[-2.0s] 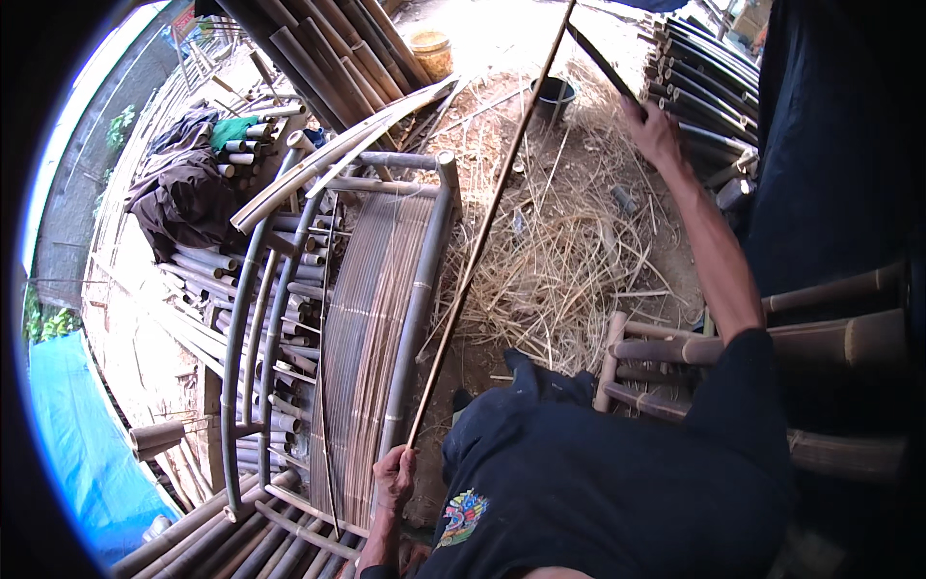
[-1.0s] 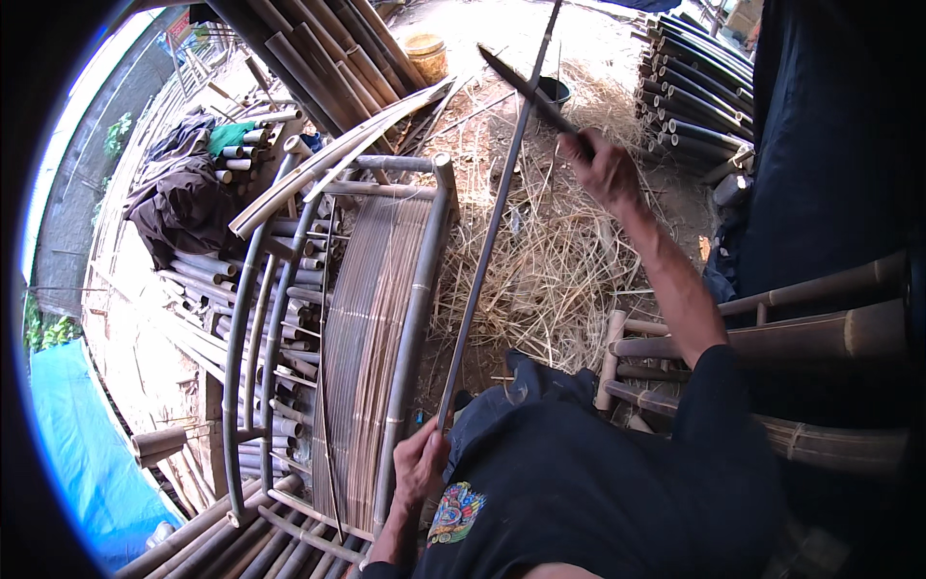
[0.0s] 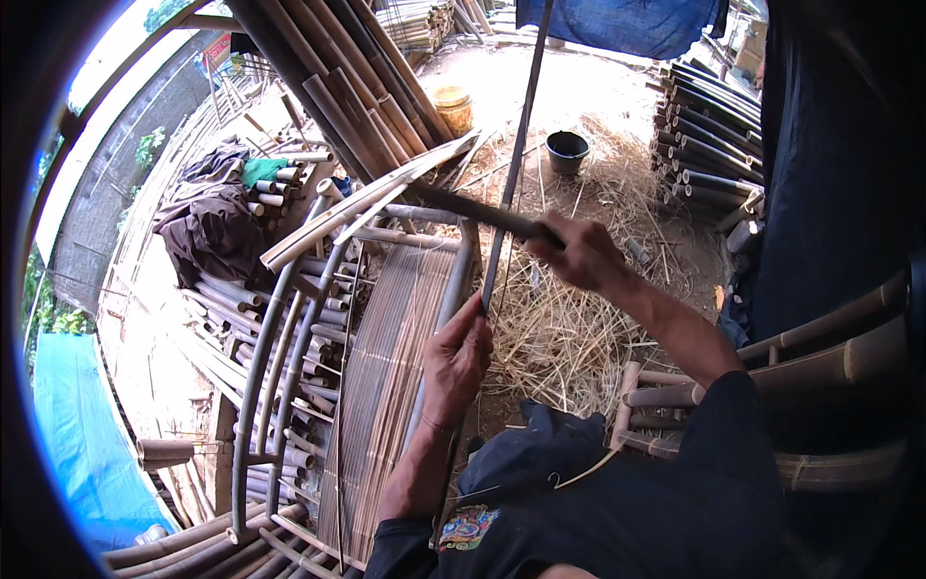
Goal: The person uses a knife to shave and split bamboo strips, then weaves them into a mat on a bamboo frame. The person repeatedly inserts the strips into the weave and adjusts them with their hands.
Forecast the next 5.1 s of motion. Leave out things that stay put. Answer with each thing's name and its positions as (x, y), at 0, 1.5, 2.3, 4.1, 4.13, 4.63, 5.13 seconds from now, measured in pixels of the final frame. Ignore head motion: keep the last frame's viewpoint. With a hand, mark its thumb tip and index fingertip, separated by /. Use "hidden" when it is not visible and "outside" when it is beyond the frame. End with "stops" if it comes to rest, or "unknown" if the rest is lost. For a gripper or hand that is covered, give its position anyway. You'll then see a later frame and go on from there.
large knife with wooden handle: (499, 219) (498, 292) (537, 232) (552, 204) (557, 196) (648, 134) (527, 263)
long thin bamboo strip: (493, 268) (464, 310) (500, 321) (506, 307) (506, 309) (502, 337) (493, 315)
left hand: (481, 320)/(480, 295) (463, 352)/(470, 361) (474, 408)/(476, 398) (461, 458)/(469, 442) (458, 463)/(465, 447) (435, 503)/(444, 499) (484, 375)/(485, 374)
right hand: (533, 227)/(548, 224) (519, 299)/(540, 293) (547, 254)/(567, 261) (566, 225)/(581, 220) (567, 225)/(583, 221) (644, 157)/(652, 183) (539, 271)/(561, 270)

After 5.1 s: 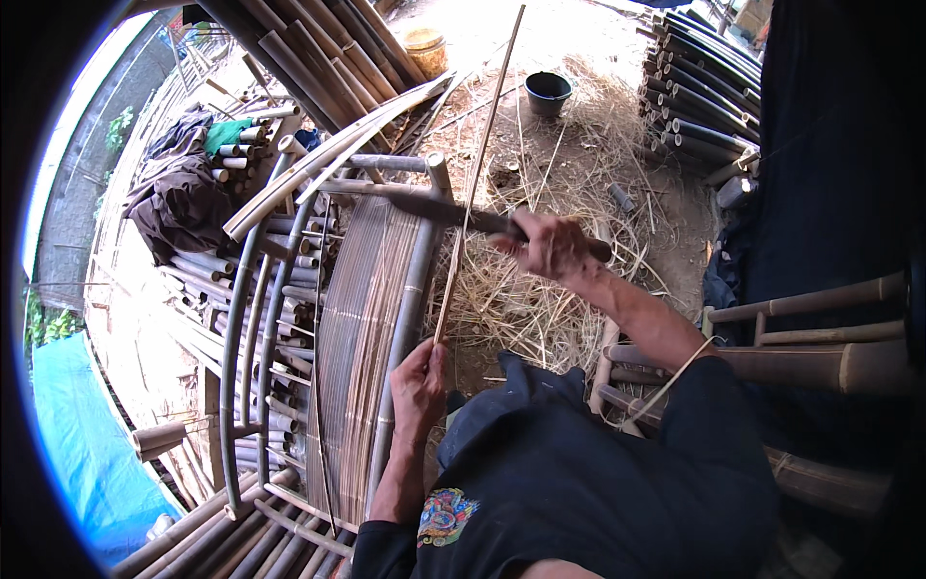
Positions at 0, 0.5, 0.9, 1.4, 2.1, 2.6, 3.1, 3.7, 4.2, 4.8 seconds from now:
large knife with wooden handle: (489, 223) (567, 108) (541, 137) (496, 86) (329, 124) (328, 156) (336, 259) (350, 234) (362, 226) (365, 227)
long thin bamboo strip: (450, 282) (486, 310) (447, 329) (347, 332) (285, 350) (295, 310) (313, 288) (335, 283) (341, 287) (348, 290)
long thin bamboo strip: (317, 362) (317, 362) (317, 362) (317, 362) (317, 362) (317, 362) (317, 362) (317, 362) (317, 362) (344, 312)
left hand: (440, 351)/(442, 347) (427, 463)/(429, 463) (384, 448)/(388, 451) (329, 339)/(333, 343) (285, 361)/(297, 382) (297, 315)/(301, 320) (288, 303)/(290, 319) (314, 298)/(318, 316) (322, 297)/(324, 316) (328, 296)/(328, 310)
right hand: (501, 233)/(529, 231) (584, 132)/(599, 139) (550, 133)/(562, 139) (473, 76)/(482, 86) (317, 134)/(331, 142) (318, 167)/(329, 175) (340, 260)/(335, 256) (366, 240)/(363, 232) (372, 233)/(363, 222) (375, 237)/(369, 226)

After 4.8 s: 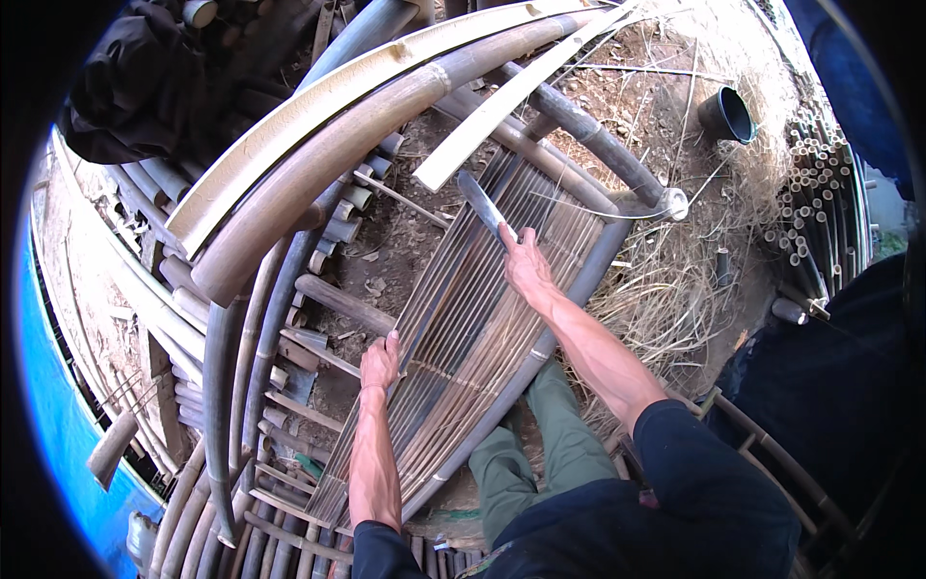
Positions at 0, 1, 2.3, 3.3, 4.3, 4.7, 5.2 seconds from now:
large knife with wooden handle: (496, 224) (644, 382) (690, 502) outside (660, 441) (668, 427) (664, 426)
long thin bamboo strip: (399, 327) (415, 364) outside outside (750, 550) (690, 484) (665, 474)
left hand: (398, 333)/(384, 340) (426, 454)/(414, 450) outside unknown
right hand: (514, 257)/(504, 225) (640, 380)/(639, 385) (685, 506)/(682, 502) outside (654, 454)/(651, 457) (668, 441)/(660, 444) (670, 433)/(657, 435)

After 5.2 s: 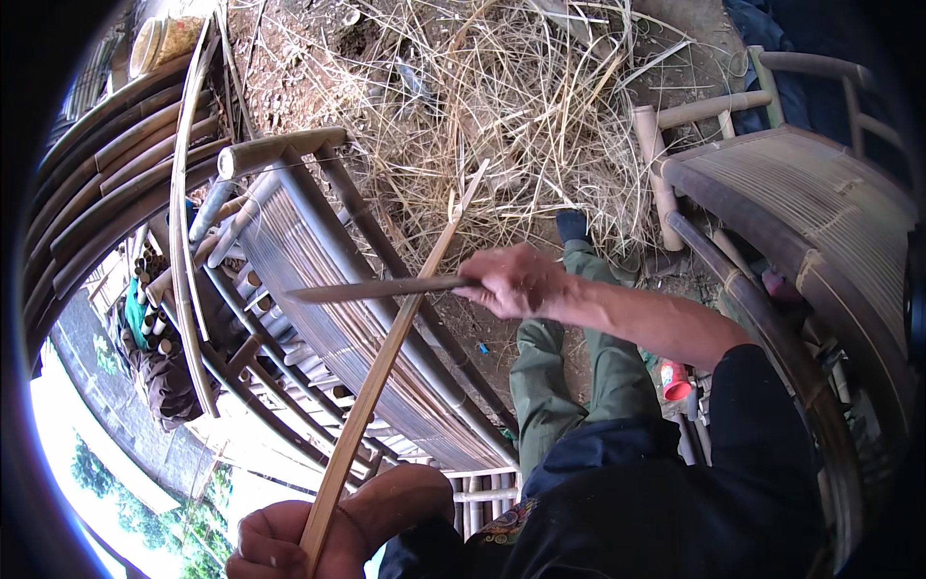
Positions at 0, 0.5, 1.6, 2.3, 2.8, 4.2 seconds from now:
large knife with wooden handle: (420, 285) (455, 222) (511, 228) outside outside outside
long thin bamboo strip: (373, 388) (390, 357) (421, 471) outside outside outside
left hand: outside outside outside/(439, 559) outside/(395, 573) outside/(409, 573) outside/(362, 574)
right hand: (462, 278)/(486, 278) (480, 253)/(504, 256) (463, 246)/(467, 261) outside outside outside

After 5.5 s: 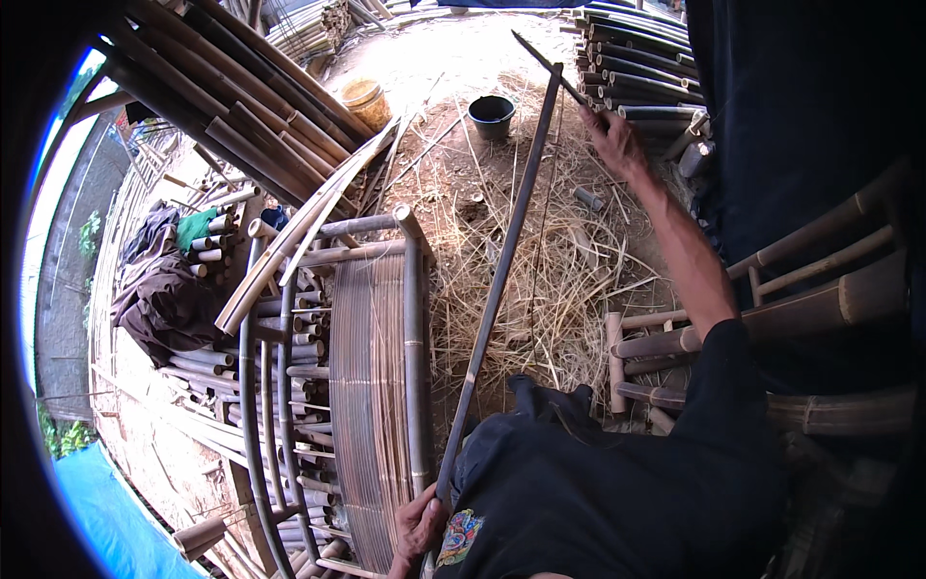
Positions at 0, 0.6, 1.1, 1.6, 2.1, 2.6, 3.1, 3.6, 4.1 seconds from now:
large knife with wooden handle: (572, 90) (428, 338) (462, 217) (565, 102) (624, 90) (455, 316) (538, 143) (651, 102) (481, 301)
long thin bamboo strip: (489, 311) (429, 291) (463, 290) (489, 324) (486, 320) (460, 270) (504, 288) (493, 321) (292, 312)
left hand: (437, 501)/(442, 482) (415, 339)/(433, 323) (440, 394)/(452, 370) (417, 505)/(440, 484) (404, 497)/(429, 483) (452, 332)/(458, 318) (469, 413)/(473, 394) (439, 511)/(448, 502) (405, 303)/(398, 295)
right hand: (583, 110)/(598, 134) (453, 342)/(475, 302) (486, 252)/(510, 237) (580, 126)/(596, 134) (616, 112)/(624, 140) (477, 320)/(497, 288) (556, 176)/(571, 185) (633, 85)/(638, 119) (470, 306)/(470, 317)

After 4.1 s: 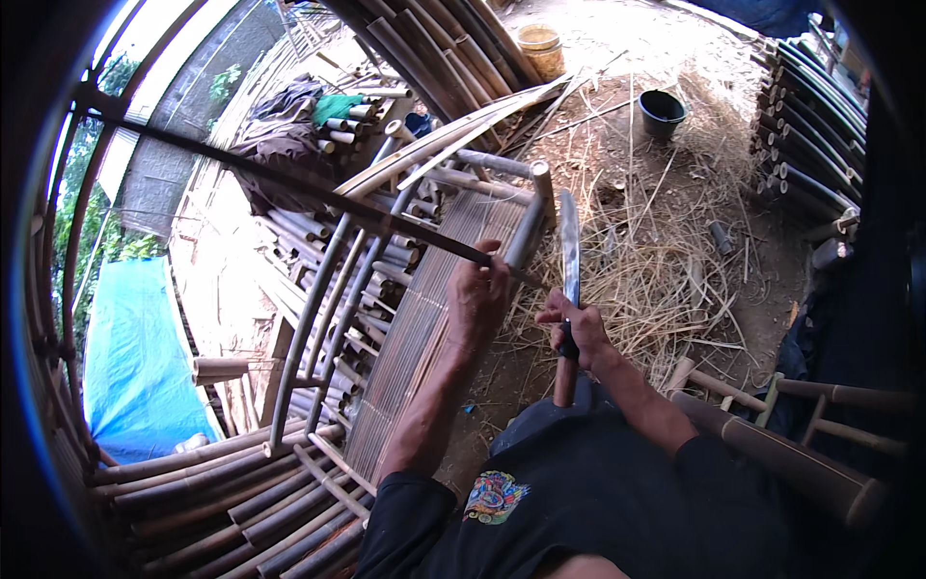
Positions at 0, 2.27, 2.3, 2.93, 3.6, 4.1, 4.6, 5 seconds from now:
large knife with wooden handle: (570, 289) (661, 170) (633, 187) (630, 183) (760, 148) (521, 321) (704, 205) (526, 316)
long thin bamboo strip: (391, 223) (515, 284) (513, 284) (536, 291) (565, 284) (526, 288) (567, 307) (530, 294)
left hand: (497, 260)/(496, 249) (449, 378)/(460, 366) (459, 364)/(471, 351) (466, 381)/(480, 366) (421, 422)/(433, 406) (505, 338)/(514, 325) (439, 438)/(446, 422) (478, 365)/(488, 381)
right hand: (558, 289)/(554, 298) (672, 209)/(689, 235) (644, 231)/(663, 250) (632, 219)/(652, 239) (748, 167)/(753, 195) (523, 336)/(560, 328) (700, 234)/(718, 254) (532, 340)/(570, 327)

